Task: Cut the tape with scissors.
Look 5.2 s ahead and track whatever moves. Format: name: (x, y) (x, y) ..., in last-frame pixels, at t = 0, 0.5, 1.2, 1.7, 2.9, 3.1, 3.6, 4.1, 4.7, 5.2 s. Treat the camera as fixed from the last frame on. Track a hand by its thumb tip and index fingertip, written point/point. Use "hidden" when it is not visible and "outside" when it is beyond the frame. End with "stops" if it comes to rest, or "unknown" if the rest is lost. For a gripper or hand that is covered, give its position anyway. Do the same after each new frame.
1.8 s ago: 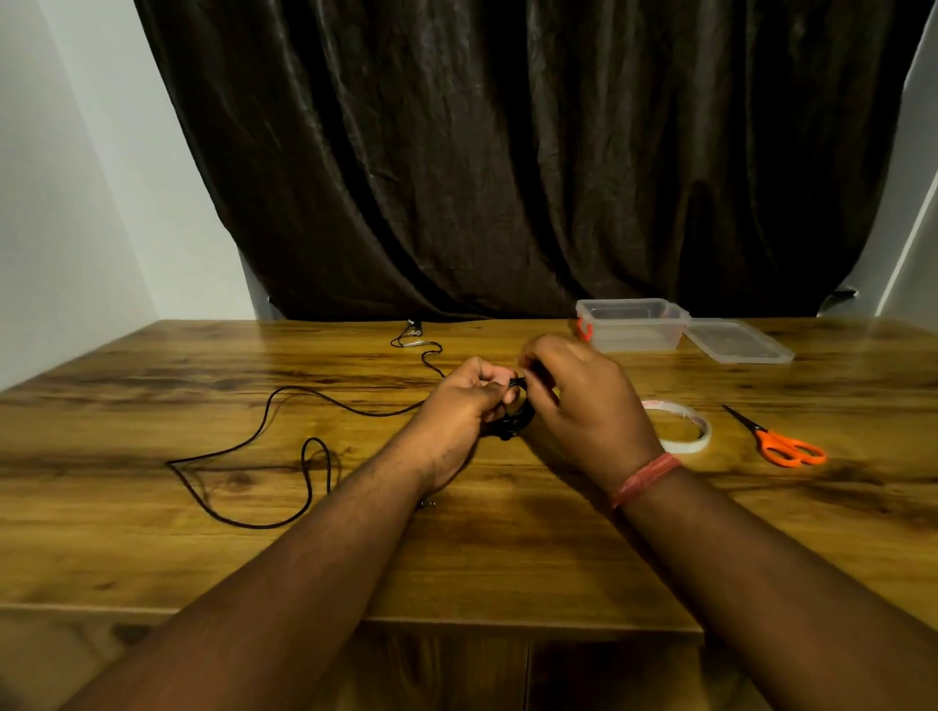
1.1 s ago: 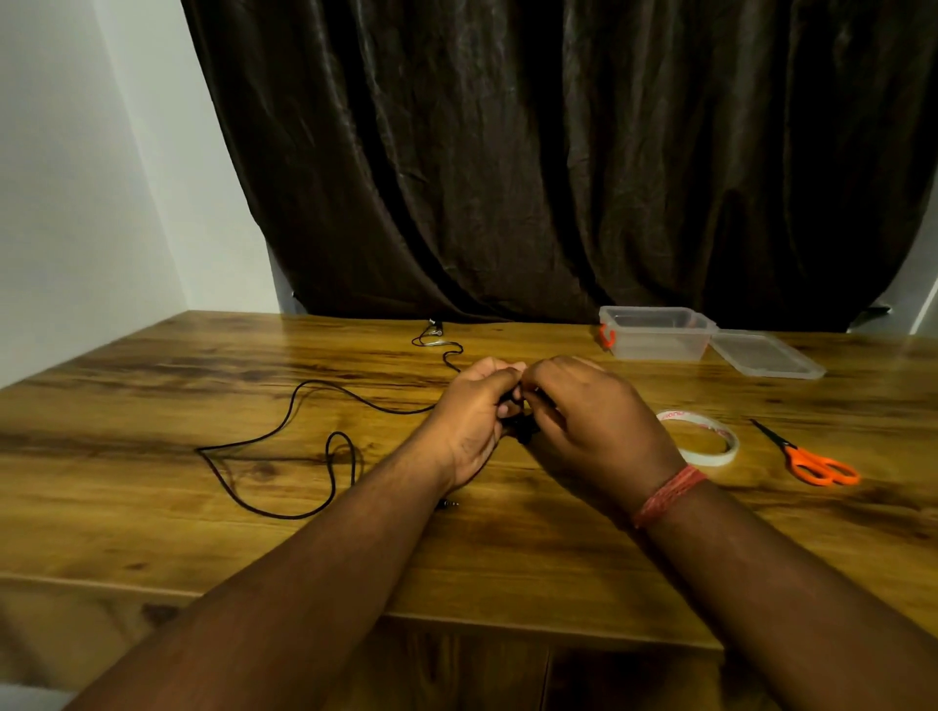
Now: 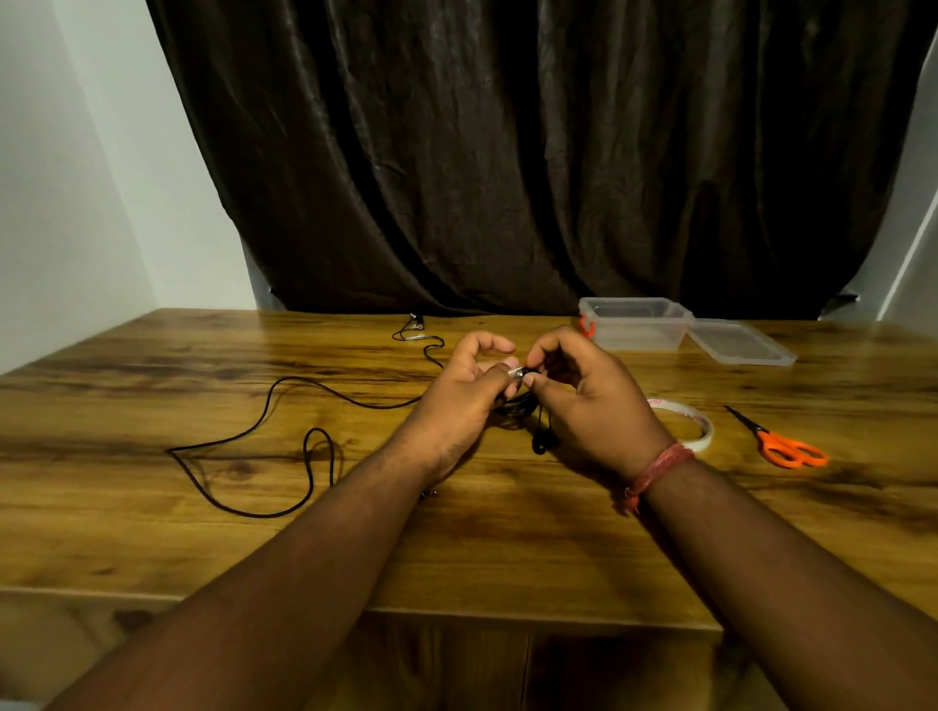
coiled black headphone cable: (517, 402) (521, 398) (526, 395) (525, 387) (547, 415) (545, 417) (532, 413) (506, 408) (538, 394) (529, 376)
left hand: (514, 362)/(522, 356) (515, 359)/(524, 372) (526, 370)/(533, 370) (522, 372)/(520, 364) (537, 398)/(550, 382) (542, 393)/(556, 382) (528, 378)/(523, 383) (503, 369)/(507, 367) (528, 372)/(528, 365) (504, 364)/(505, 354)
right hand: (529, 378)/(528, 365) (532, 374)/(532, 364) (540, 368)/(530, 363) (537, 367)/(537, 356) (550, 387)/(538, 371) (554, 383)/(555, 364) (537, 375)/(536, 351) (525, 386)/(513, 365) (532, 367)/(527, 358) (538, 370)/(537, 348)

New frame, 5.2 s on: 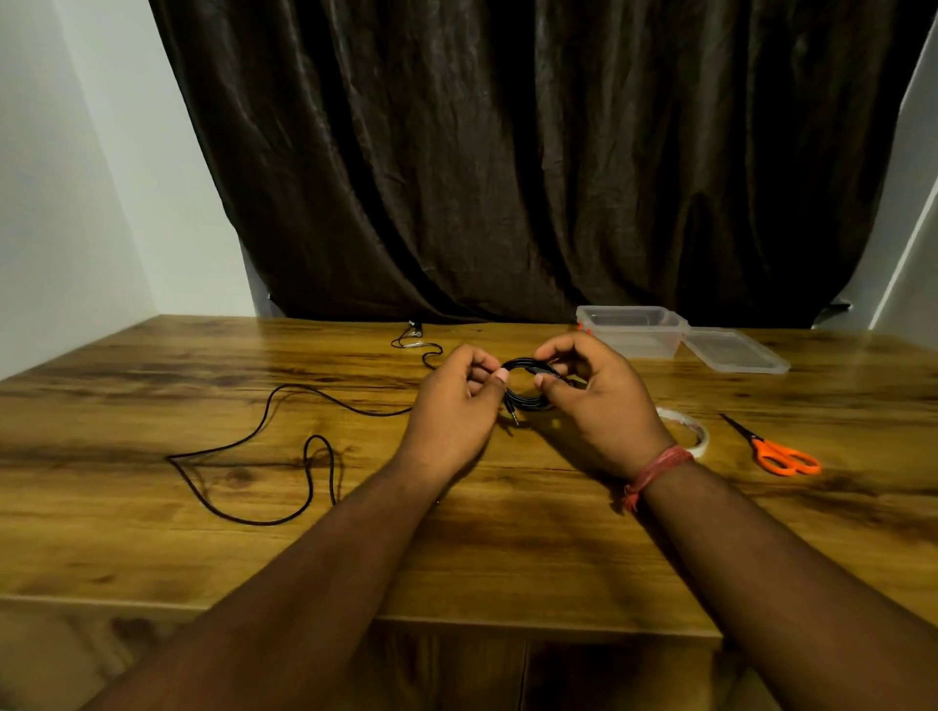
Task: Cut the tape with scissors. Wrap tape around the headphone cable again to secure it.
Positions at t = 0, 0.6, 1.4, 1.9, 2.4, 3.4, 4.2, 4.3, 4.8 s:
coiled black headphone cable: (526, 384) (524, 390) (527, 407) (523, 403) (521, 404) (514, 389) (514, 385) (517, 387) (520, 393)
roll of clear tape: (674, 434) (674, 434) (674, 434) (674, 434) (674, 434) (669, 434) (561, 408) stops
left hand: (502, 372)/(503, 362) (506, 367)/(509, 370) (518, 371)/(518, 382) (512, 375)/(512, 375) (505, 381)/(526, 379) (523, 400)/(536, 399) (543, 411)/(531, 395) (539, 408)/(533, 399) (538, 406)/(533, 408)
right hand: (536, 378)/(535, 356) (533, 377)/(532, 363) (525, 388)/(524, 371) (528, 384)/(528, 363) (526, 385)/(526, 364) (655, 403)/(654, 404) (567, 433)/(555, 419) (569, 431)/(556, 417) (572, 426)/(565, 418)

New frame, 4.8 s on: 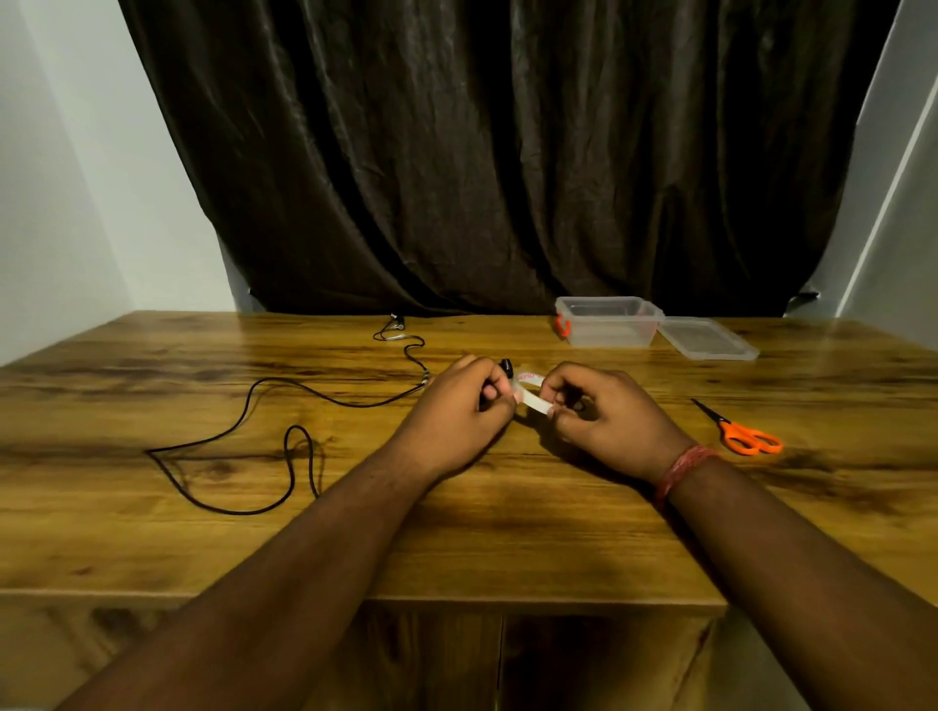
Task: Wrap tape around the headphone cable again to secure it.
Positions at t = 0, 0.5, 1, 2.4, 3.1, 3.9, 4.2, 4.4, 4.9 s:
coiled black headphone cable: (497, 381) (480, 377) (474, 368) (470, 394) (475, 401) (476, 400) (472, 401) stops
roll of clear tape: (541, 396) (526, 388) (521, 383) (520, 383) (526, 393) stops
orange-handled scissors: (739, 432) (739, 432) (739, 432) (739, 432) (740, 438) (636, 421) (542, 378) (498, 413) (493, 420)
left hand: (515, 394)/(510, 395) (500, 383)/(492, 385) (491, 367)/(491, 372) (472, 371)/(474, 370) (478, 373)/(479, 373) (473, 375)/(474, 372) (473, 375)/(474, 371) (473, 373)/(470, 370) (468, 367)/(470, 365)
right hand: (548, 412)/(540, 404) (512, 386)/(511, 398) (513, 380)/(509, 391) (543, 374)/(533, 366) (740, 429)/(771, 432) (641, 420)/(660, 410) (530, 385)/(516, 406) (497, 406)/(466, 447) (489, 415)/(463, 462)

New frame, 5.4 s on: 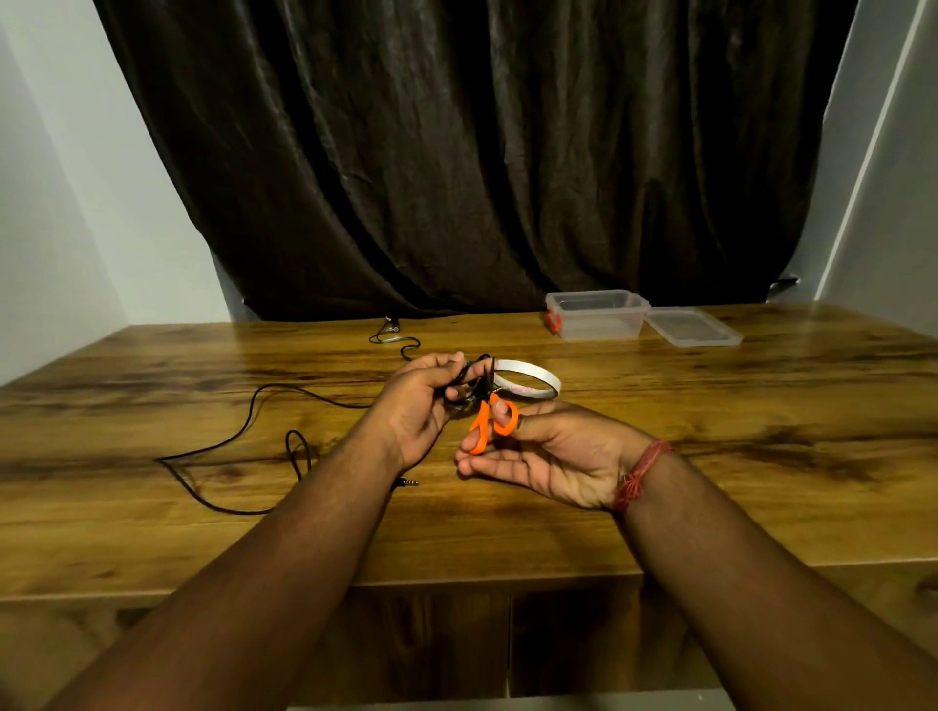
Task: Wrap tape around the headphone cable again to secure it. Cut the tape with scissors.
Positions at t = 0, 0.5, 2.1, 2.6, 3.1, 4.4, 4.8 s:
coiled black headphone cable: (466, 388) (468, 386) (472, 398) (474, 400) (474, 401) (481, 409) (482, 402)
roll of clear tape: (525, 380) (529, 380) (634, 405) stops
orange-handled scissors: (491, 409) (490, 410) (746, 412) hidden hidden (727, 415) (727, 415)
left hand: (464, 362)/(471, 358) (468, 361)/(473, 356) (472, 373)/(476, 372) (473, 372)/(478, 373) (474, 372)/(477, 374) (482, 377)/(493, 382) (480, 363)/(495, 373)
right hand: (489, 414)/(466, 451) (487, 423)/(464, 450) (731, 425)/(770, 427) unknown

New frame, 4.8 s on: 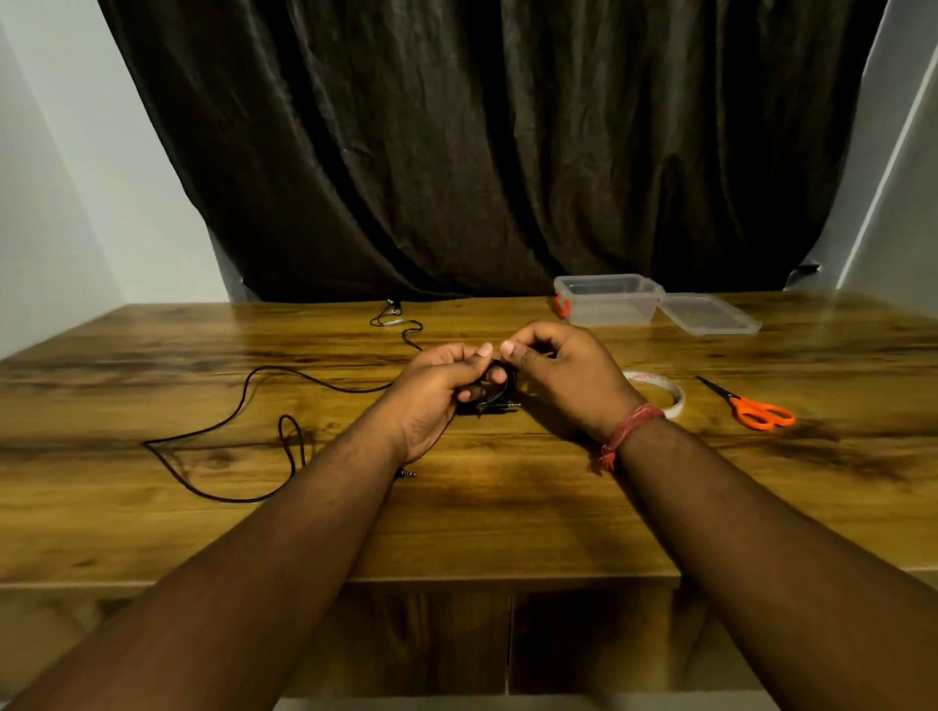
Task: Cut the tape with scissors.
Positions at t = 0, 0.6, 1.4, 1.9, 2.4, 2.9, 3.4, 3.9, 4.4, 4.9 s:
coiled black headphone cable: (485, 388) (480, 371) (487, 387) (485, 374) (487, 377) (481, 381) (473, 377) (474, 363) (498, 361) (502, 356)
left hand: (484, 347)/(500, 359) (466, 349)/(475, 338) (485, 359)/(493, 356) (479, 349)/(484, 352) (480, 348)/(484, 350) (480, 356)/(485, 357) (474, 349)/(480, 356) (473, 338)/(469, 343) (487, 348)/(491, 344) (491, 343)/(488, 354)
right hand: (506, 343)/(506, 355) (509, 341)/(501, 351) (495, 351)/(498, 355) (500, 343)/(502, 348) (506, 344)/(505, 349) (499, 381)/(494, 368) (484, 383)/(481, 367) (484, 368)/(476, 332) (505, 364)/(492, 335) (508, 359)/(497, 337)

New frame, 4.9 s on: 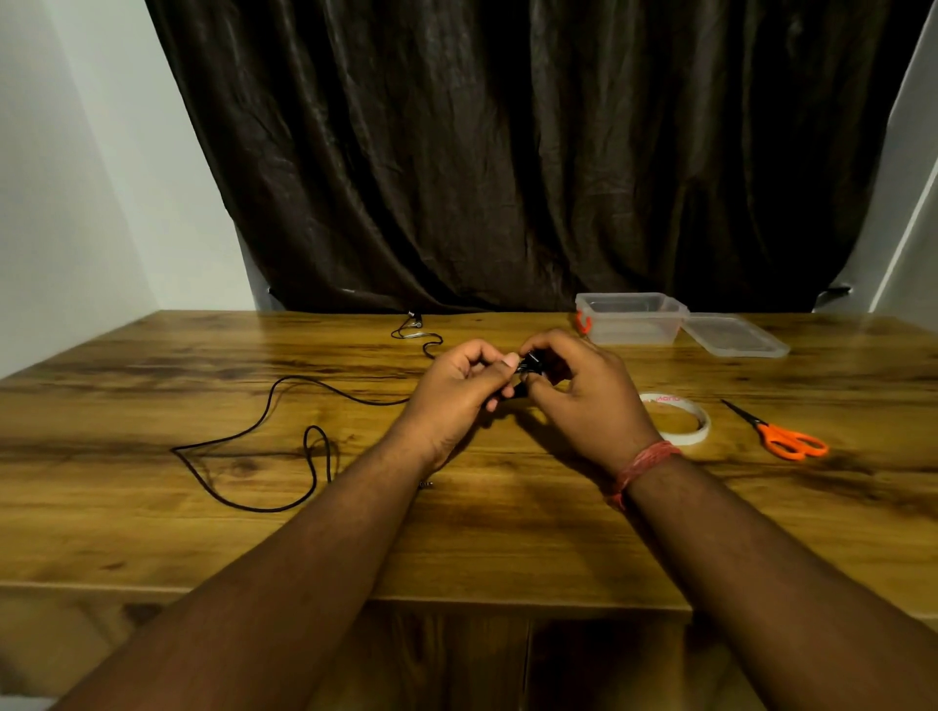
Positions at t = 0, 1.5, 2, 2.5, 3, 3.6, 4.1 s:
coiled black headphone cable: (525, 375) (532, 373) (528, 381) (527, 383) (528, 390) (530, 410) (531, 416)
left hand: (514, 361)/(511, 373) (520, 372)/(522, 365) (519, 374)/(517, 363) (519, 368)/(522, 347) (513, 366)/(504, 345) (516, 388)/(516, 389) (517, 403)/(527, 399)
right hand: (530, 378)/(520, 356) (527, 380)/(529, 363) (525, 384)/(532, 371) (529, 382)/(531, 369) (520, 378)/(516, 367) (542, 393)/(544, 396) (550, 385)/(565, 400)

